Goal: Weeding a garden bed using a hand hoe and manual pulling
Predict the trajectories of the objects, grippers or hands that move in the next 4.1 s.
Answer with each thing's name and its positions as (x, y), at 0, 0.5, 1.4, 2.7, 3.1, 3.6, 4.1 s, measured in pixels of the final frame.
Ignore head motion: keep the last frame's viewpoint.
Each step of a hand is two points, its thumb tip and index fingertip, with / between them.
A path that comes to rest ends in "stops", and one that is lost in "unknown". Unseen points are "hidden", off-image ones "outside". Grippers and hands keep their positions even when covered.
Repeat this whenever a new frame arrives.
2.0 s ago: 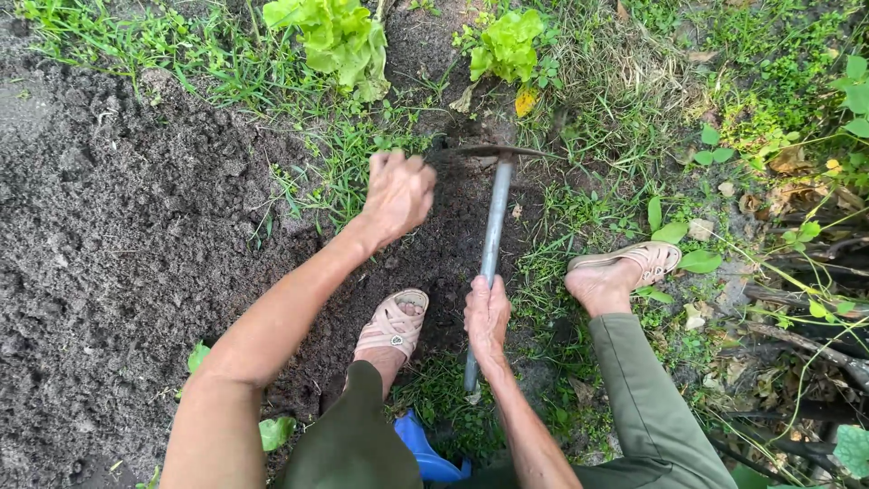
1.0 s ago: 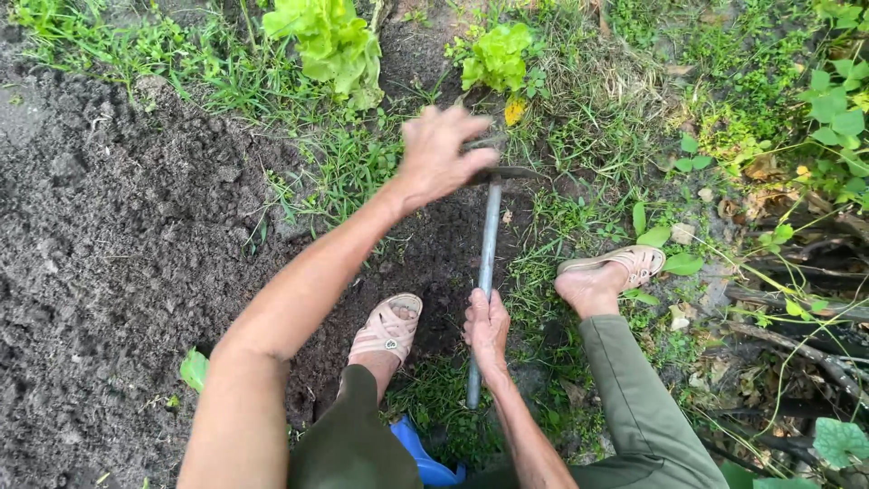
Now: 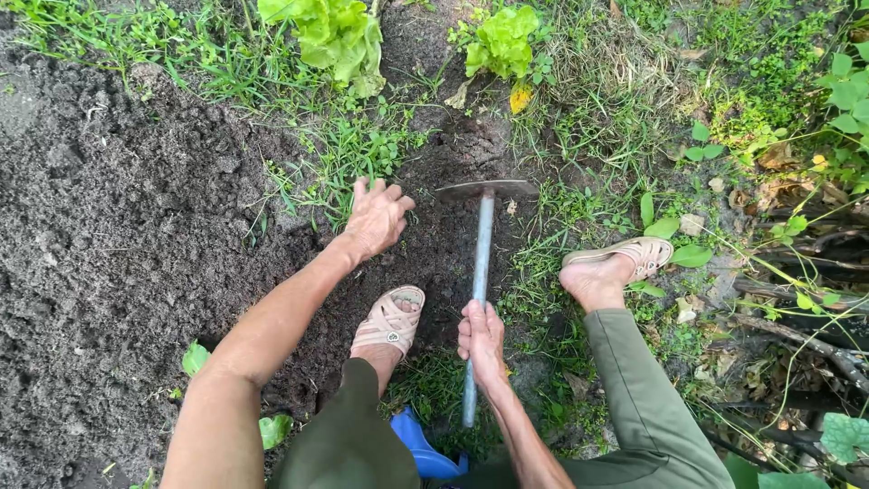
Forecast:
short hand hoe with gray metal handle: (481, 269) (483, 216) (526, 230) (460, 226) (449, 225) (429, 220) (430, 217)
left hand: (398, 223)/(405, 212) (414, 153)/(415, 160) (496, 241)/(488, 235) (360, 214)/(358, 213) (356, 206)/(354, 205) (320, 169)/(323, 174) (337, 189)/(344, 185)
right hand: (473, 301)/(463, 315) (477, 250)/(470, 266) (514, 269)/(503, 279) (469, 245)/(471, 250) (457, 241)/(460, 245) (440, 248)/(445, 254) (438, 242)/(442, 251)

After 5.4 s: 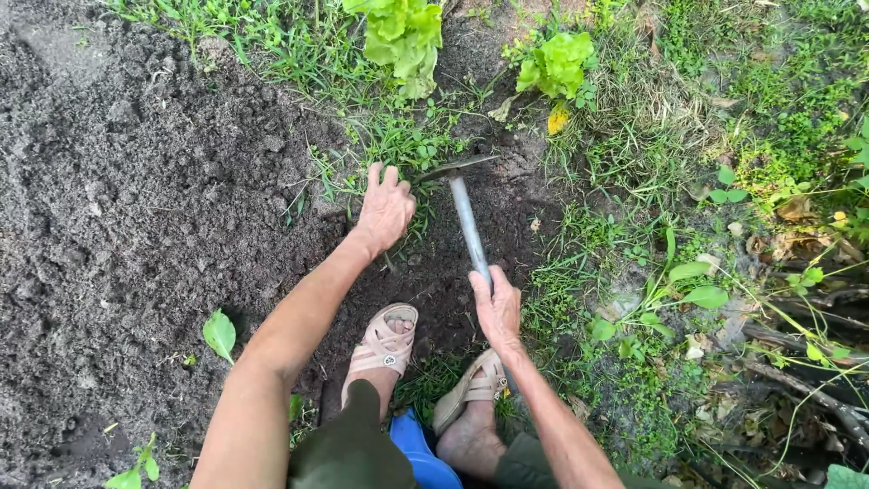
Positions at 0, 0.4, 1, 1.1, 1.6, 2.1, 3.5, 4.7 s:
short hand hoe with gray metal handle: (474, 244) (486, 249) (482, 256) (488, 258) (486, 260) (499, 267) (455, 258) (485, 255)
small leafy weed clump: (414, 206) (418, 203) (579, 158) hidden hidden hidden hidden hidden
left hand: (398, 206)/(399, 208) (394, 202)/(393, 200) (551, 152)/(552, 143) (544, 154)/(547, 144) (415, 209)/(412, 202) (495, 162)/(494, 152) (405, 193)/(408, 187) (413, 224)/(413, 222)
right hand: (475, 274)/(477, 282) (480, 280)/(480, 289) (476, 285)/(470, 296) (482, 287)/(475, 299) (480, 284)/(474, 294) (491, 291)/(487, 301) (458, 287)/(464, 291) (482, 284)/(482, 293)

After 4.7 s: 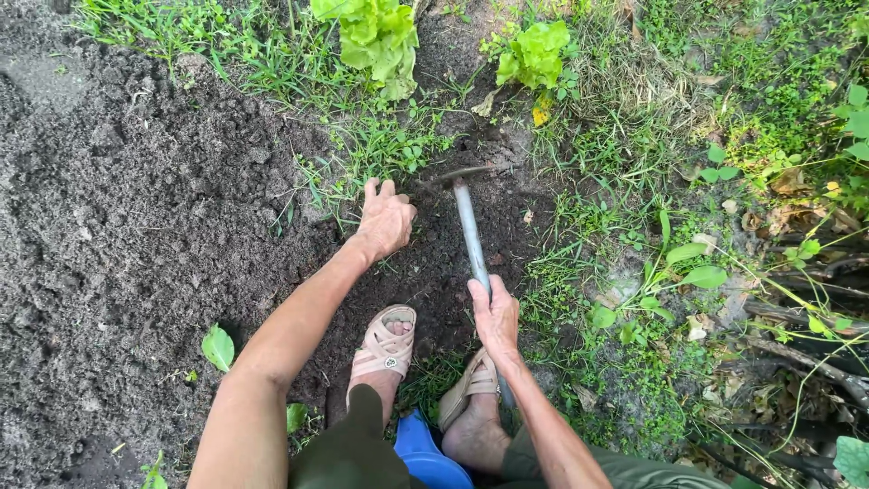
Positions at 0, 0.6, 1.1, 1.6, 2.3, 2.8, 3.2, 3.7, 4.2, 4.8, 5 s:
short hand hoe with gray metal handle: (475, 253) (458, 239) (497, 275) (466, 266) (477, 303) (472, 240) (444, 276) (448, 271) (465, 268) (462, 292) (462, 275)
left hand: (403, 226)/(403, 224) (388, 194)/(382, 187) (446, 211)/(445, 210) (383, 251)/(379, 245) (350, 215)/(352, 208) (361, 226)/(365, 219) (385, 225)/(392, 212) (414, 210)/(412, 208) (385, 184)/(381, 182) (405, 225)/(389, 214) (371, 245)/(360, 229)
right hand: (474, 282)/(475, 291) (460, 258)/(466, 265) (498, 301)/(495, 307) (466, 290)/(462, 297) (479, 315)/(464, 330) (471, 254)/(457, 267) (433, 285)/(433, 298) (441, 288)/(441, 298) (463, 288)/(460, 296) (462, 320)/(458, 318) (460, 307)/(457, 302)

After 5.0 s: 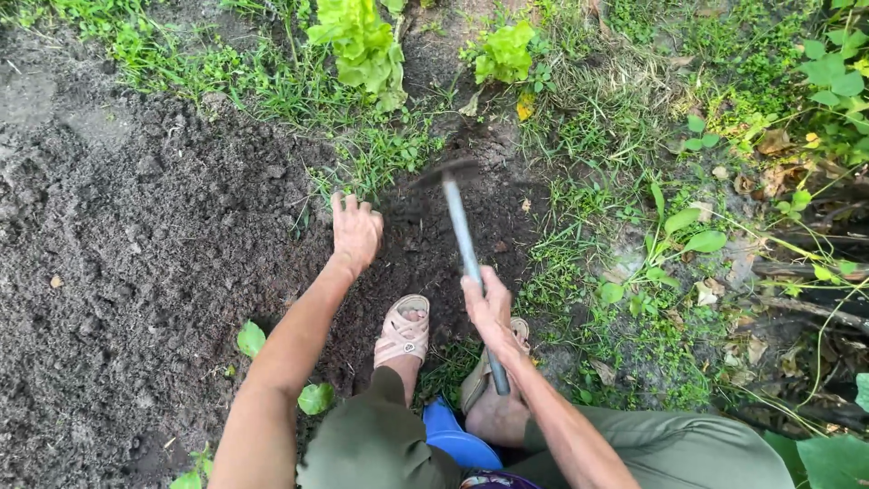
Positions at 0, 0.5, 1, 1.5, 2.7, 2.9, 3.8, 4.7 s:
short hand hoe with gray metal handle: (466, 247) (424, 258) (451, 234) (451, 262) (376, 216) (381, 219) (393, 223) (399, 204)
left hand: (382, 236)/(372, 223) (367, 228)/(360, 221) (359, 221)/(356, 225) (489, 167)/(485, 154) (302, 218)/(295, 205) (328, 211)/(313, 195) (309, 202)/(310, 209) (461, 196)/(459, 170)
right hand: (467, 276)/(464, 274) (423, 285)/(428, 284) (444, 269)/(446, 268) (446, 290)/(446, 282) (387, 241)/(397, 262) (395, 249)/(401, 268) (403, 249)/(413, 263) (416, 248)/(419, 264)

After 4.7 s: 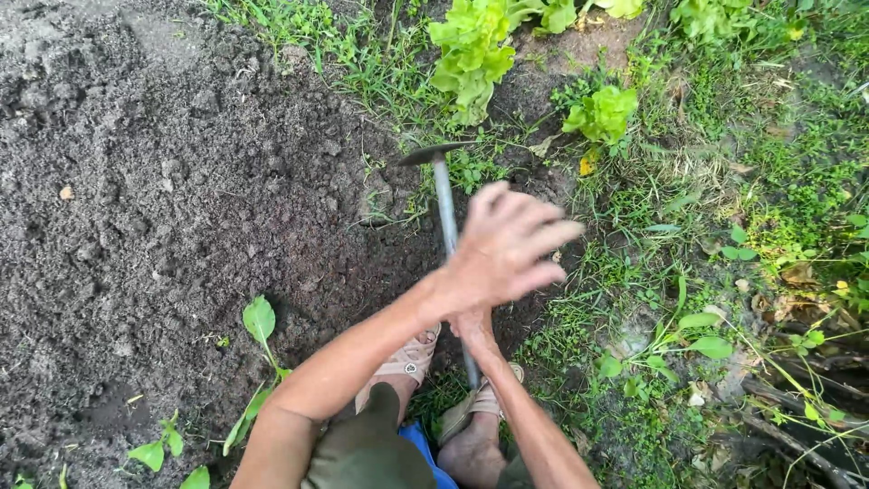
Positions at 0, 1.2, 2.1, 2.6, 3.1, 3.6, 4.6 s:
short hand hoe with gray metal handle: (449, 228) (417, 270) (456, 256) (470, 266) (465, 271) (469, 284) (436, 275)
left hand: (550, 264)/(552, 234) (347, 216)/(350, 214) (333, 193)/(338, 196) (368, 204)/(373, 193) (354, 159)/(363, 166) (507, 254)/(546, 237) (344, 189)/(325, 202)
right hand: (453, 278)/(451, 295) (427, 307)/(428, 323) (456, 295)/(455, 315) (468, 307)/(464, 326) (463, 311)/(460, 332) (463, 326)/(464, 342) (439, 320)/(445, 333)

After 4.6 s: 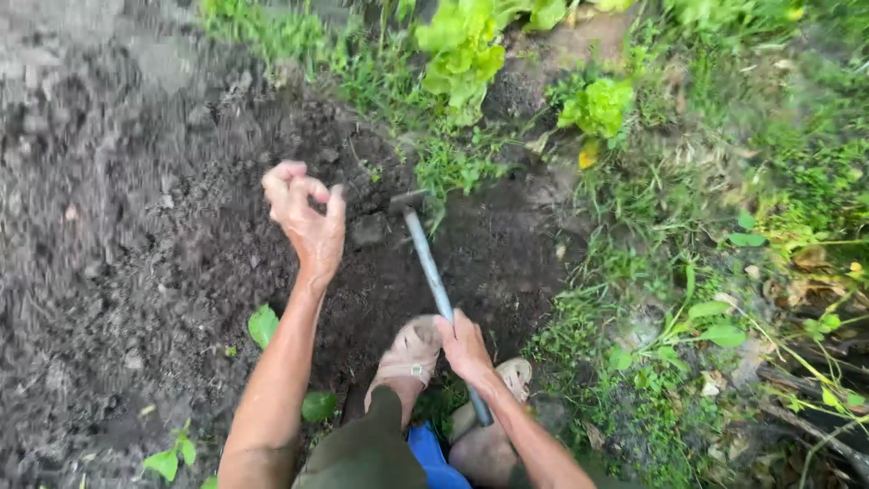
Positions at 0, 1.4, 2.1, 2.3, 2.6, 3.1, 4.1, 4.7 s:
short hand hoe with gray metal handle: (433, 276) (409, 307) (429, 241) (432, 257) (430, 260) (434, 291) (458, 268) (466, 274)
grassy weed clump with roots: hidden hidden (427, 190) (427, 190) (427, 190) (421, 230) (400, 248) (369, 237)
left hand: (333, 195)/(315, 209) (305, 190)/(319, 192) (284, 192)/(310, 190) (298, 192)/(314, 195) (314, 194)/(328, 197) (333, 197)/(340, 195) (371, 263)/(380, 227) (320, 230)/(321, 234)
right hand: (438, 320)/(445, 333) (420, 349)/(419, 353) (435, 272)/(449, 286) (436, 294)/(444, 311) (432, 298)/(439, 310) (433, 332)/(441, 341) (450, 316)/(449, 332) (458, 319)/(456, 337)

